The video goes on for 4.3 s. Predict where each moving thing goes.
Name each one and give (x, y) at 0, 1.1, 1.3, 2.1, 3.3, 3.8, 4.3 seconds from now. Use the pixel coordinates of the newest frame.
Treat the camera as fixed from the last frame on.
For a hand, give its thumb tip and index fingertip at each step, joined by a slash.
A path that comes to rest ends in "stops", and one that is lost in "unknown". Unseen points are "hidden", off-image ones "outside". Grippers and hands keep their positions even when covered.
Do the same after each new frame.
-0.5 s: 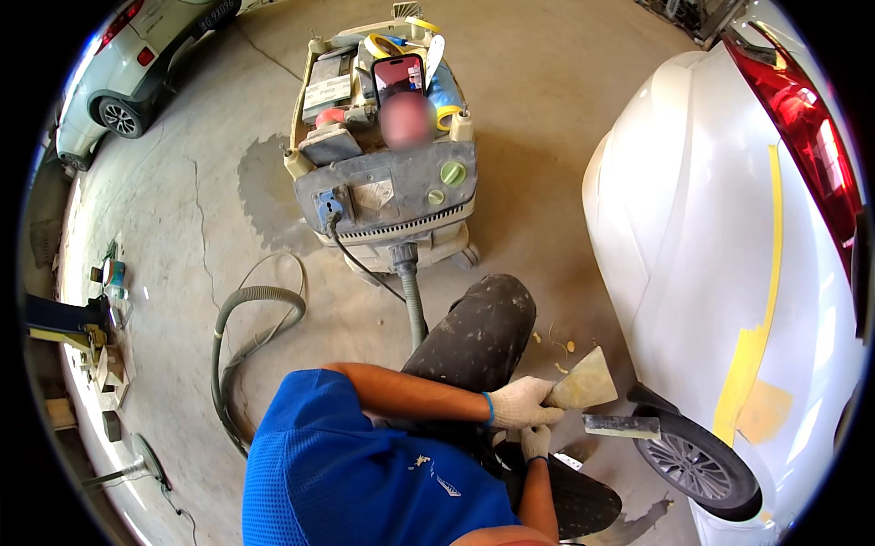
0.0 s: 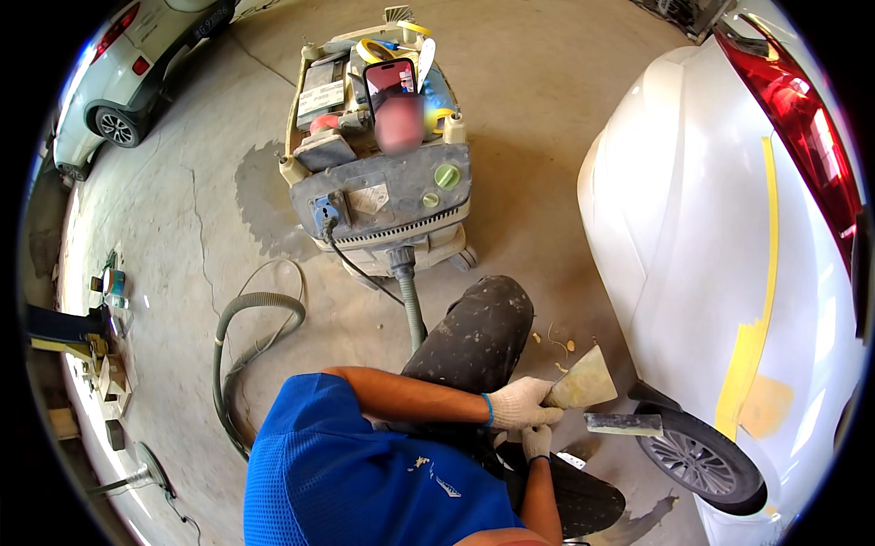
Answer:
wide putty knife with beige filler: (584, 382) (583, 383) (583, 384) (583, 384) (583, 383) (578, 369) (580, 404)
left hand: (560, 414)/(557, 406) (559, 415)/(558, 406) (560, 415)/(559, 407) (558, 415)/(559, 407) (558, 414)/(557, 408) (558, 391)/(551, 389) (445, 158)/(439, 143)
right hand: (525, 421)/(525, 421) (524, 422)/(523, 421) (524, 422)/(524, 420) (520, 422)/(523, 419) (522, 421)/(523, 416) (585, 425)/(585, 406) (576, 419)/(576, 405)

